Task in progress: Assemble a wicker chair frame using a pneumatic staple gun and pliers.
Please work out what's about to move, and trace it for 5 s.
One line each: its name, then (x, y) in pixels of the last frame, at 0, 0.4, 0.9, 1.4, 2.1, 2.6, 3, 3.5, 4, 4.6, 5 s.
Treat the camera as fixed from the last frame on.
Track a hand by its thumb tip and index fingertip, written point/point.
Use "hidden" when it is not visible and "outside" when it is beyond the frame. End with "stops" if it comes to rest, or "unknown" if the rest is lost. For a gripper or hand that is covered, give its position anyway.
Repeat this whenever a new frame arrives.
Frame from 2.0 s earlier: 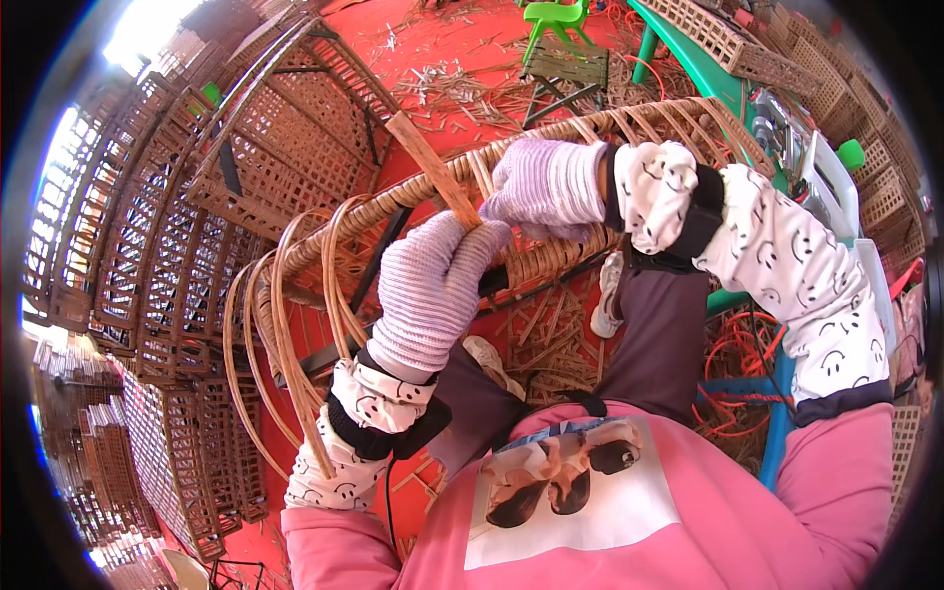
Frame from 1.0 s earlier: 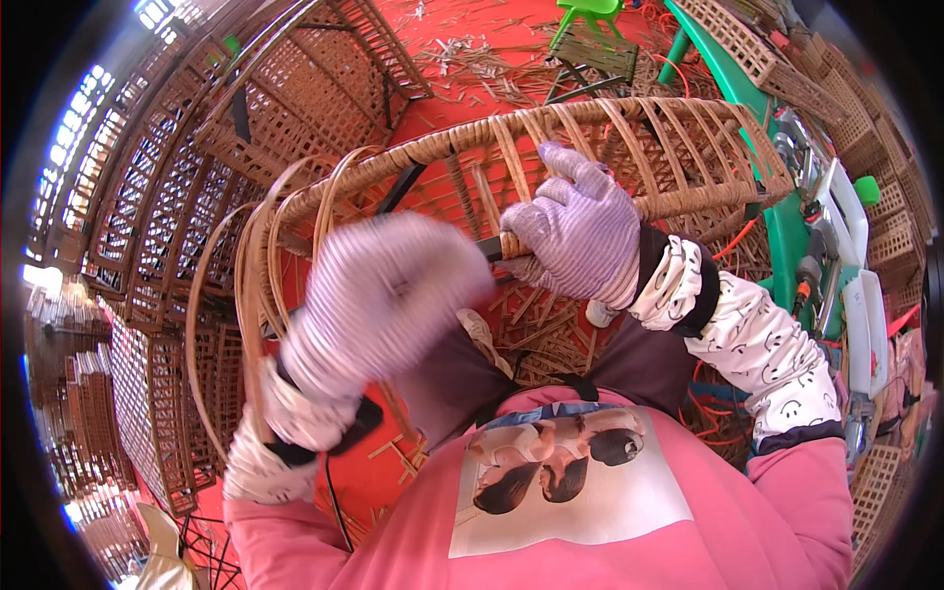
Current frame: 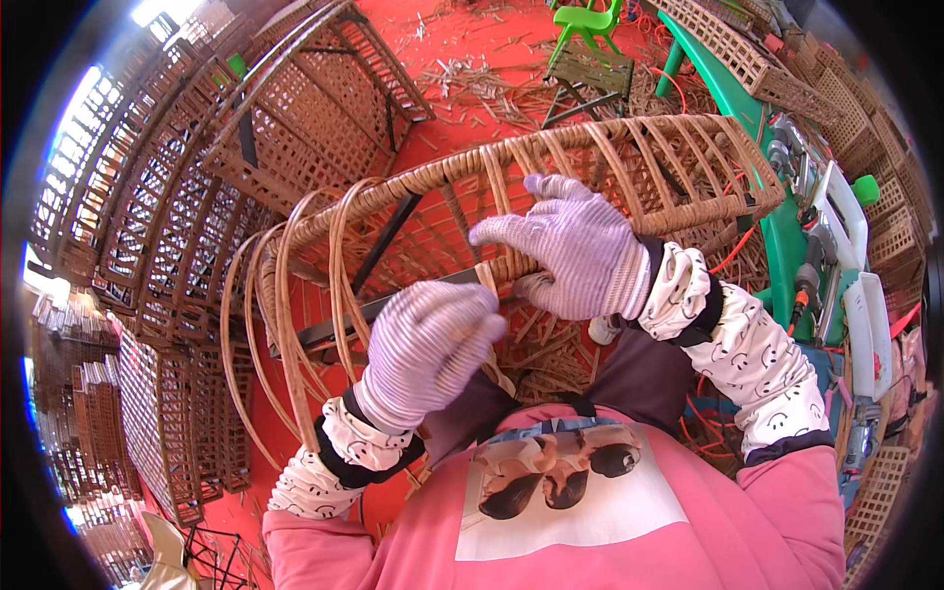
wicker chair frame: (479, 206) (485, 235) (491, 217) (590, 217) (519, 232) (477, 237) (433, 242) (434, 239) (565, 188) (603, 207) (577, 203)
grey pneumatic staple gun: (810, 268) (810, 268) (810, 268) (815, 260) (821, 249) (780, 163) (612, 221) (573, 201) (847, 254) (817, 289) (817, 289)
left hand: (488, 315)/(485, 299) (486, 363)/(480, 344) (483, 263)/(484, 259) (453, 313)/(451, 286) (481, 310)/(465, 282) (498, 310)/(476, 282) (505, 309)/(484, 289) (510, 312)/(482, 289) (469, 292)/(448, 269) (416, 250)/(408, 276) (447, 261)/(444, 253)
right hand: (519, 285)/(487, 234) (501, 305)/(522, 265) (499, 287)/(521, 259) (803, 209)/(825, 189) (808, 269)/(811, 272) (821, 258)/(806, 224) (689, 362)/(691, 311) (653, 357)/(663, 310) (843, 274)/(838, 267) (847, 362)/(859, 363) (837, 412)/(840, 398)

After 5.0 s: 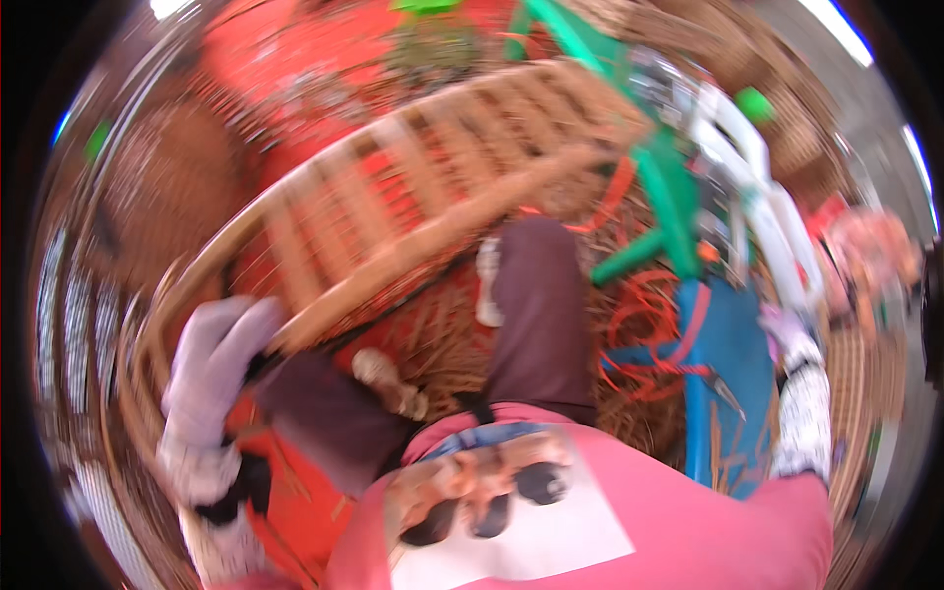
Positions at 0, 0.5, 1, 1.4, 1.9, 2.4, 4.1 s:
wicker chair frame: (376, 214) (273, 285) (246, 319) (310, 265) (307, 268) (301, 271) (285, 289)
pink-handled pliers: (770, 324) (384, 292) (337, 319) (710, 247) (712, 278) (704, 398) (704, 398)
flat wicker strip: hidden hidden hidden hidden (296, 360) (317, 380) (185, 273)
left hand: (262, 329)/(260, 319) (301, 318)/(297, 338) (206, 308)/(206, 293) (208, 248)/(196, 233) (246, 266)/(241, 237) (262, 282)/(248, 238) (231, 312)/(239, 304)
right hand: (761, 319)/(760, 304) (441, 298)/(417, 227) (402, 318)/(398, 264) (720, 268)/(737, 237) (548, 301)/(534, 290) (314, 403)/(326, 390) (264, 305)/(297, 313)

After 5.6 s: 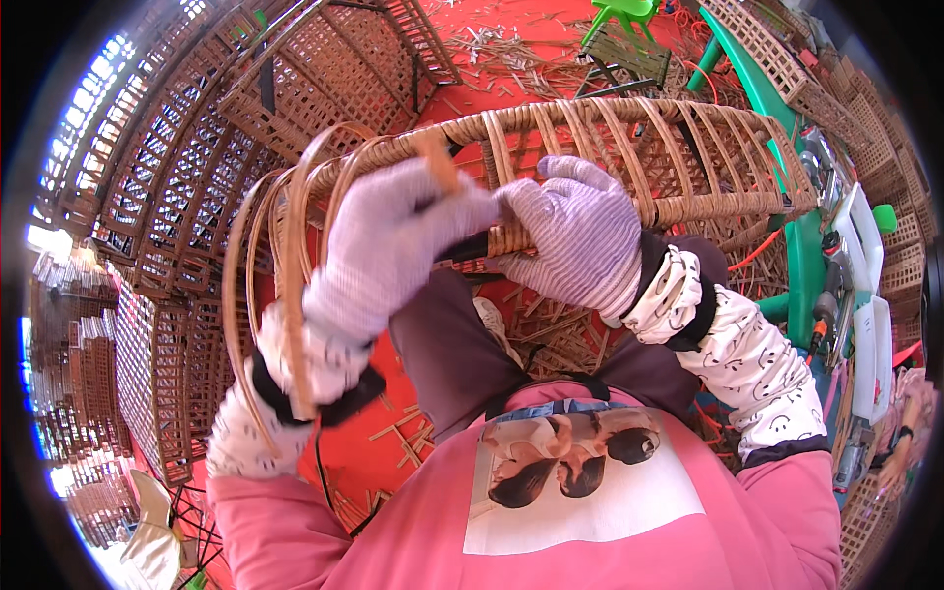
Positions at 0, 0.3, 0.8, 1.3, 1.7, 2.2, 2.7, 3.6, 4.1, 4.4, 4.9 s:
wicker chair frame: (509, 177) (491, 194) (500, 182) (510, 181) (605, 172) (531, 195) (503, 188) (455, 190) (456, 179) (545, 182) (625, 176)
grey pneumatic staple gun: (830, 280) (830, 280) (830, 280) (830, 280) (830, 280) (843, 285) (902, 196) (475, 212) (530, 194) (854, 231) (822, 324)
flat wicker strip: (443, 170) (484, 275) (487, 250) (486, 249) hidden hidden hidden hidden hidden hidden hidden
left hand: (476, 210)/(472, 204) (488, 328)/(491, 307) (463, 235)/(443, 250) (475, 299)/(471, 253) (428, 270)/(422, 245) (471, 293)/(463, 259) (482, 272)/(465, 236) (496, 275)/(477, 249) (490, 291)/(476, 235) (448, 282)/(422, 235) (431, 246)/(411, 237)
right hand: (503, 255)/(511, 208) (497, 273)/(492, 227) (487, 264)/(511, 225) (501, 267)/(507, 200) (874, 282)/(887, 281) (833, 295)/(836, 292) (916, 242)/(909, 216) (613, 293)/(623, 234) (643, 293)/(634, 211) (859, 273)/(845, 261) (805, 347)/(830, 325)

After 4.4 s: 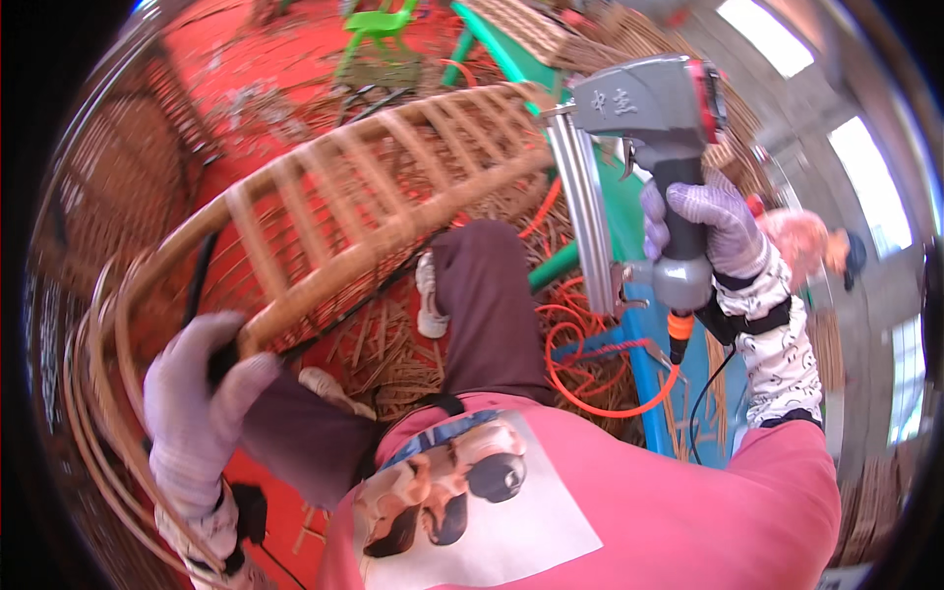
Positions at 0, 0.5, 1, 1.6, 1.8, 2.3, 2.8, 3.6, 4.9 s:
wicker chair frame: (332, 229) (388, 203) (389, 202) (321, 231) (295, 243) (282, 233) (330, 214) (344, 156) (351, 200)
grey pneumatic staple gun: (656, 162) (655, 245) (645, 215) stops
pink-handled pliers: hidden hidden (681, 294) (648, 200) (460, 221) (349, 268) (674, 227) hidden hidden
left hand: (273, 366)/(234, 326) (245, 335)/(227, 331) (217, 291)/(228, 322) (258, 285)/(266, 311) (260, 280)/(267, 301) (273, 270)/(271, 295) (301, 286)/(253, 278) (281, 196)/(231, 194) (227, 166)/(198, 192)
right hand: (673, 195)/(654, 190) (641, 275)/(659, 247) (680, 308)/(692, 271) (651, 231)/(655, 195) (477, 241)/(459, 184) (372, 293)/(343, 232) (660, 229)/(678, 215) (520, 148)/(527, 104) (534, 185)/(554, 136)

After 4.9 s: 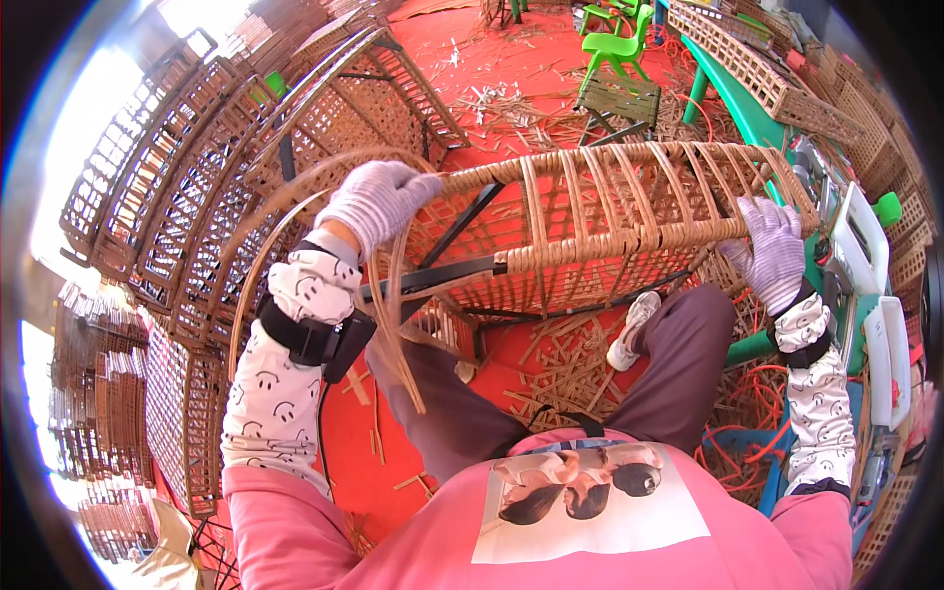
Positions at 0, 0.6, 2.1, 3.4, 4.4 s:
wicker chair frame: (546, 229) (544, 226) (546, 255) (517, 233) (513, 226)
flat wicker strip: (392, 302) (467, 296) (512, 278) (453, 205) (415, 215)
left hand: (433, 182)/(407, 196) (488, 200)/(488, 218) (521, 300)/(493, 340) (487, 249)/(496, 251) (461, 249)/(474, 249)
right hand: (721, 244)/(744, 193) (710, 268)/(727, 233) (495, 286)/(480, 297) (520, 295)/(510, 245) (501, 263)/(497, 238)

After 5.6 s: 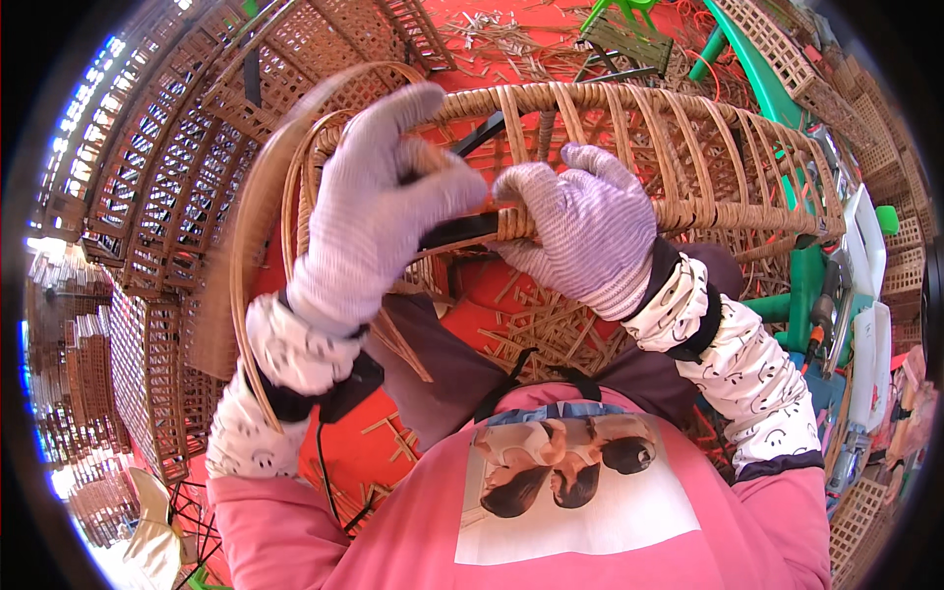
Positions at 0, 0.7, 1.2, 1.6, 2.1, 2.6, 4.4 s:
wicker chair frame: (531, 162) (523, 181) (513, 174) (521, 169) (524, 173) (520, 170) (571, 167)
flat wicker strip: (435, 162) (497, 236) (489, 248) (506, 238) (504, 221) (483, 192) (400, 72)
left hand: (478, 175)/(452, 125) (439, 196)/(438, 192) (444, 241)/(465, 230) (472, 259)/(484, 210) (471, 199)/(473, 197) (451, 149)/(467, 147) (429, 25)/(474, 127)
right hand: (506, 239)/(509, 190) (500, 256)/(520, 214) (492, 272)/(503, 217) (530, 264)/(502, 189) (527, 115)/(551, 115) (488, 182)/(525, 197) (508, 263)/(529, 192)

